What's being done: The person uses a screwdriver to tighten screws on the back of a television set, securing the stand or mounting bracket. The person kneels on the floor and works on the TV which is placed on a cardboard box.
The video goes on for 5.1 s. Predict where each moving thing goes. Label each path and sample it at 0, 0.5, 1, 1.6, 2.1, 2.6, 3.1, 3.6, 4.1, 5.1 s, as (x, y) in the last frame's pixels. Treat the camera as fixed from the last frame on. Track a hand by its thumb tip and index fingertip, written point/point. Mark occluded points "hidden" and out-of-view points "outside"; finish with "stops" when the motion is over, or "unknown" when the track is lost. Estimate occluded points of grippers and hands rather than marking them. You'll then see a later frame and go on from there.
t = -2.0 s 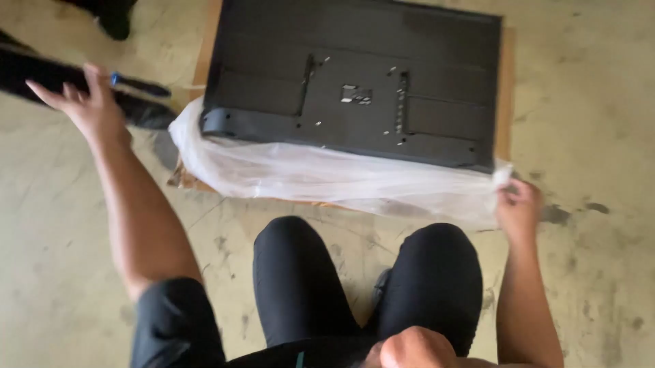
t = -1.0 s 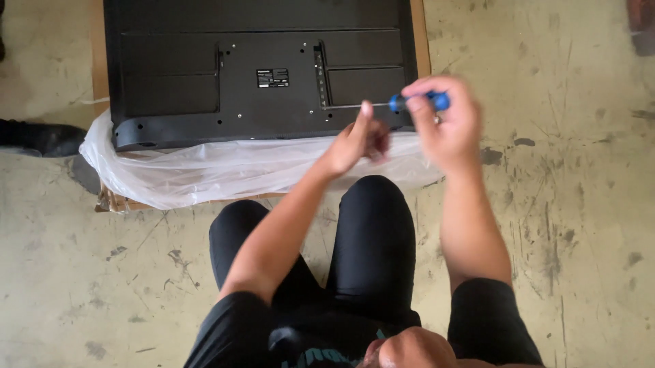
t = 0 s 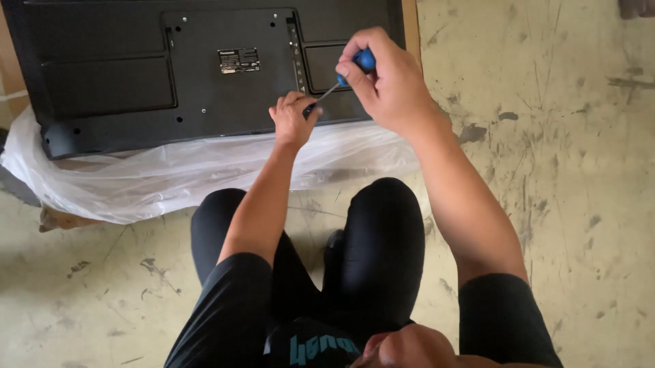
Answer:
blue and black screwdriver: (346, 77) (341, 73) (334, 72) (336, 72) (339, 71) (337, 73) (341, 60) (325, 68) (305, 71) (306, 69)
left hand: (320, 110)/(316, 101) (312, 109)/(317, 100) (319, 100)/(325, 84) (327, 92)/(328, 92) (310, 120)/(308, 98) (312, 105)/(316, 101) (319, 95)/(331, 79) (308, 99)/(304, 98) (306, 94)/(306, 99) (312, 102)/(312, 97)
right hand: (341, 64)/(349, 57) (333, 69)/(342, 59) (338, 72)/(345, 56) (345, 74)/(335, 59) (346, 68)/(356, 56) (336, 76)/(339, 69) (353, 23)/(327, 32) (312, 95)/(317, 92) (319, 97)/(316, 81) (312, 94)/(320, 93)

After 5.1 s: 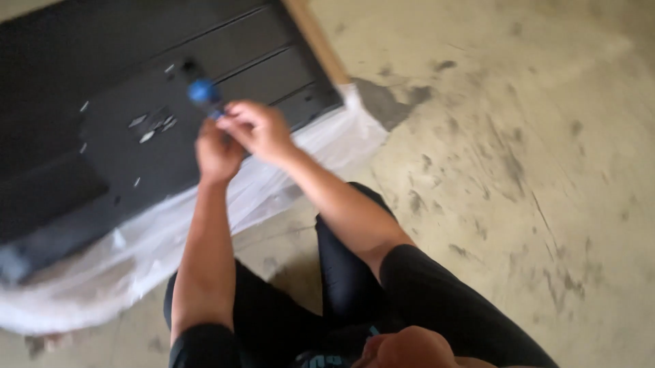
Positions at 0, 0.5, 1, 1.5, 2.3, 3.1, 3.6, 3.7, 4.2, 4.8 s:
blue and black screwdriver: (210, 103) (236, 98) (230, 96) (264, 71) (363, 36) (344, 50) (329, 42) (327, 45) (331, 32) (333, 50)
left hand: (236, 131)/(233, 126) (236, 127)/(230, 107) (236, 133)/(225, 120) (221, 145)/(220, 125) (235, 108)/(236, 114) (259, 124)/(261, 117) (292, 112)/(289, 97) (306, 100)/(302, 86) (311, 80)/(316, 79) (302, 93)/(309, 95)
right hand: (219, 126)/(228, 121) (221, 116)/(231, 105) (218, 118)/(212, 111) (245, 96)/(234, 89) (339, 57)/(333, 58) (331, 69)/(325, 67) (326, 55)/(323, 56) (324, 59)/(320, 57) (309, 18)/outside outside

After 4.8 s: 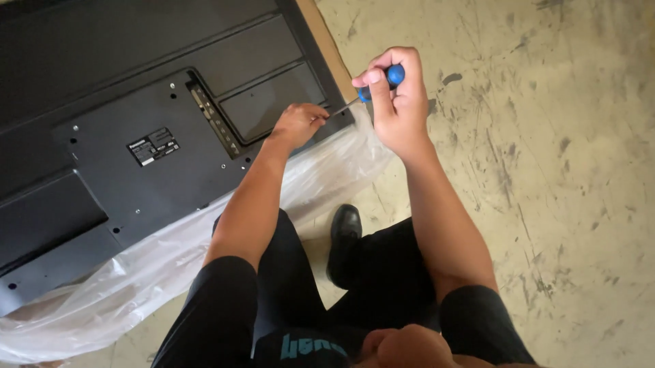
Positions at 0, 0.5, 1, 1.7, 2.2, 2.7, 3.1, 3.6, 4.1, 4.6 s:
blue and black screwdriver: (365, 94) (355, 103) (359, 94) (357, 99) (356, 95) (359, 95) (360, 96) (379, 92) (370, 91) (373, 83)
left hand: (320, 118)/(327, 119) (320, 120)/(325, 123) (316, 117)/(322, 120) (322, 120)/(327, 119) (322, 117)/(328, 118) (320, 117)/(327, 116) (320, 118)/(328, 118) (326, 118)/(332, 114) (330, 116)/(333, 113) (334, 116)/(332, 114)
right hand: (375, 71)/(376, 70) (354, 89)/(362, 86) (359, 78)/(372, 78) (358, 83)/(364, 82) (355, 78)/(366, 78) (352, 74)/(368, 78) (357, 76)/(359, 80) (371, 75)/(369, 78) (389, 87)/(376, 73) (388, 68)/(354, 74)

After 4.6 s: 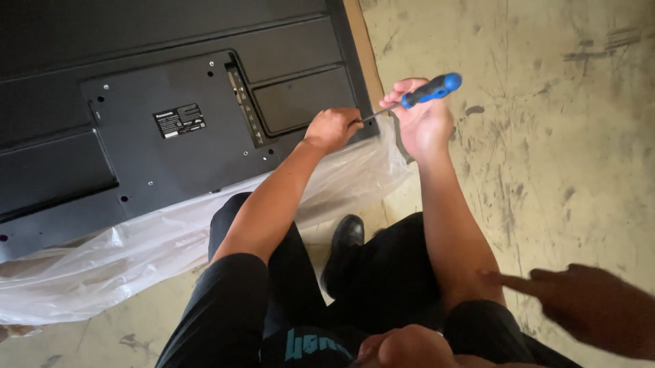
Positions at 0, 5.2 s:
blue and black screwdriver: (409, 100) (395, 95)
right hand: (435, 88)/(397, 87) (360, 110)/(364, 107)

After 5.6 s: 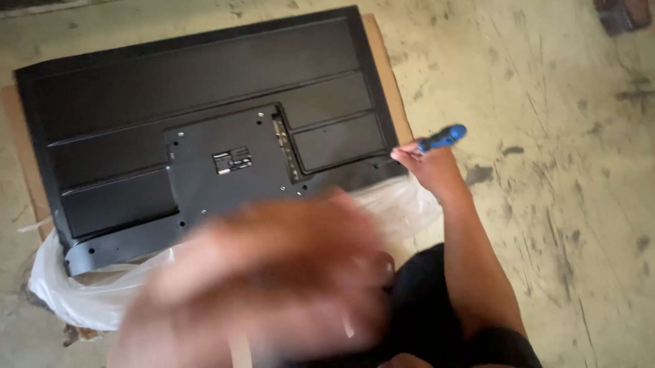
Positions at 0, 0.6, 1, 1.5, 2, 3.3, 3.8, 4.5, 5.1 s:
blue and black screwdriver: (425, 144) (413, 146) (421, 145) (423, 149) (426, 152) (427, 146) (434, 155) (427, 151) (426, 146)
left hand: (317, 359)/(359, 315) (387, 165)/(396, 155) (392, 160)/(397, 158) (396, 166)/(402, 157) (395, 166)/(395, 158) (376, 164)/(391, 157) (390, 165)/(389, 161) stops
right hand: (395, 155)/(395, 153) (391, 156)/(398, 150) (399, 155)/(402, 149) (404, 155)/(402, 148) (402, 157)/(413, 151) (404, 156)/(407, 151) (403, 156)/(403, 152) (405, 154)/(412, 152) (407, 156)/(398, 142)

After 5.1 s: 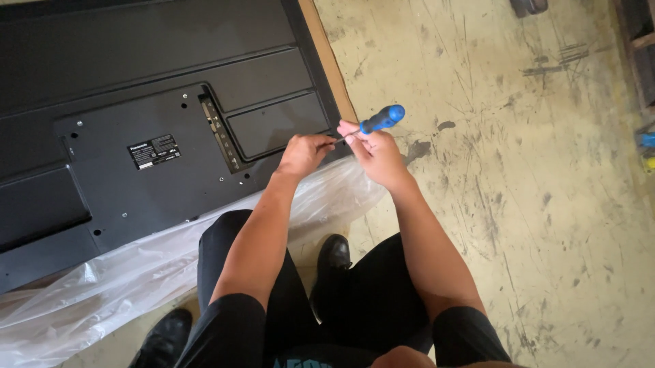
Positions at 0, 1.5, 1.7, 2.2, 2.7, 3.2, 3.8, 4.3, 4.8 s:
blue and black screwdriver: (367, 127) (371, 125) (373, 127) (394, 119) (432, 115) (438, 113) (413, 124) (409, 135) (407, 134)
left hand: (331, 147)/(334, 141) (334, 149)/(329, 142) (333, 147)/(336, 143) (322, 154)/(321, 138) (308, 132)/(309, 125) (277, 118)/(267, 114) (350, 147)/(352, 137) (352, 147)/(350, 148) (352, 143)/(350, 148)
right hand: (349, 138)/(339, 124) (351, 136)/(345, 130) (351, 136)/(346, 133) (362, 130)/(359, 123) (383, 115)/(384, 112) (408, 112)/(403, 112) (388, 126)/(384, 123) (386, 133)/(379, 129) (393, 125)/(401, 108)

